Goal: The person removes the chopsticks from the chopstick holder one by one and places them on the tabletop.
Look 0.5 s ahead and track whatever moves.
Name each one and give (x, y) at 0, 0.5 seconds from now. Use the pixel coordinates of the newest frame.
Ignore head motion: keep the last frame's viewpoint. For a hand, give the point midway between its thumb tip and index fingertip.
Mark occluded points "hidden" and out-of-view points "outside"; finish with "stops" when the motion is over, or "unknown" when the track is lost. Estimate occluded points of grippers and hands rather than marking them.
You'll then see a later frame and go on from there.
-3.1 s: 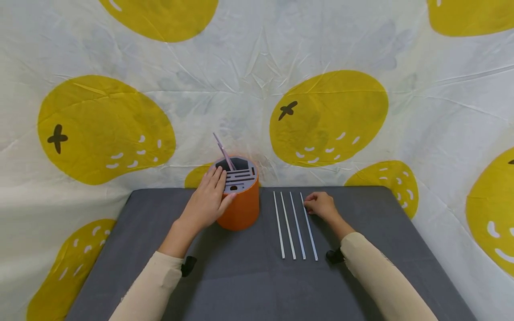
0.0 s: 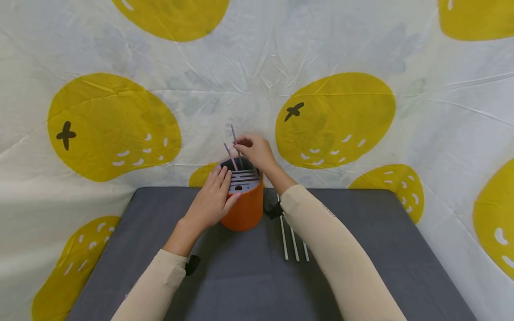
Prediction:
purple chopstick: (237, 146) (252, 136)
right hand: (238, 144) (254, 125)

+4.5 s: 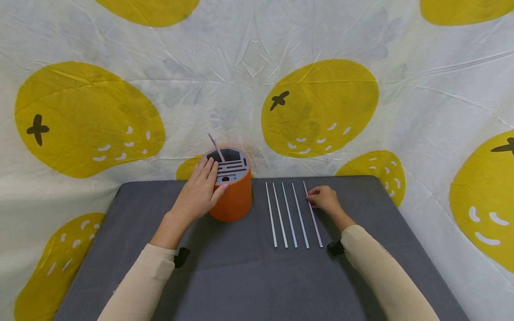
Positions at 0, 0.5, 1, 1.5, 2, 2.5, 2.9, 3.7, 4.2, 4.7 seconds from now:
right hand: (313, 198) (313, 198) (310, 180) (287, 157) (253, 145) (227, 146) (221, 149) (221, 150) (221, 152) (226, 144)

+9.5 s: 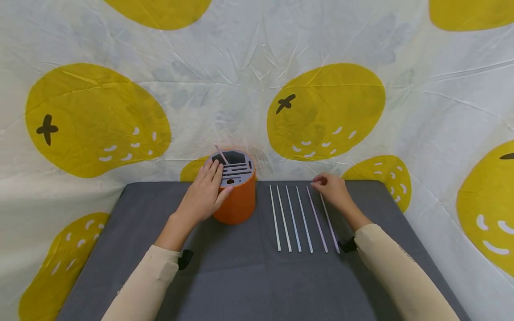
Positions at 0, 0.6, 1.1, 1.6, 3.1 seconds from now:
pink chopstick: hidden hidden hidden (222, 155) (253, 132)
right hand: (318, 183) (284, 158) (246, 153) (230, 157) (261, 123)

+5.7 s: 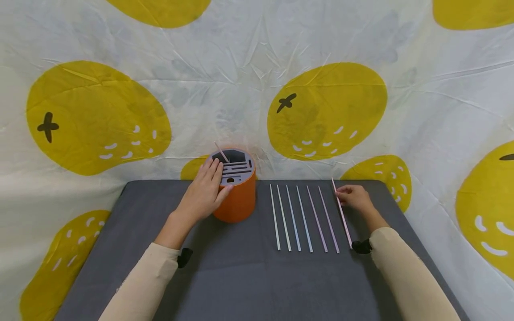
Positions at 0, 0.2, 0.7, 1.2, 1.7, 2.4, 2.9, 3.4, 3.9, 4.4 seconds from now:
right hand: (343, 194) (342, 196) (340, 198) (339, 199) (337, 187) (305, 161) (268, 149) (240, 151) (227, 158) (231, 148)

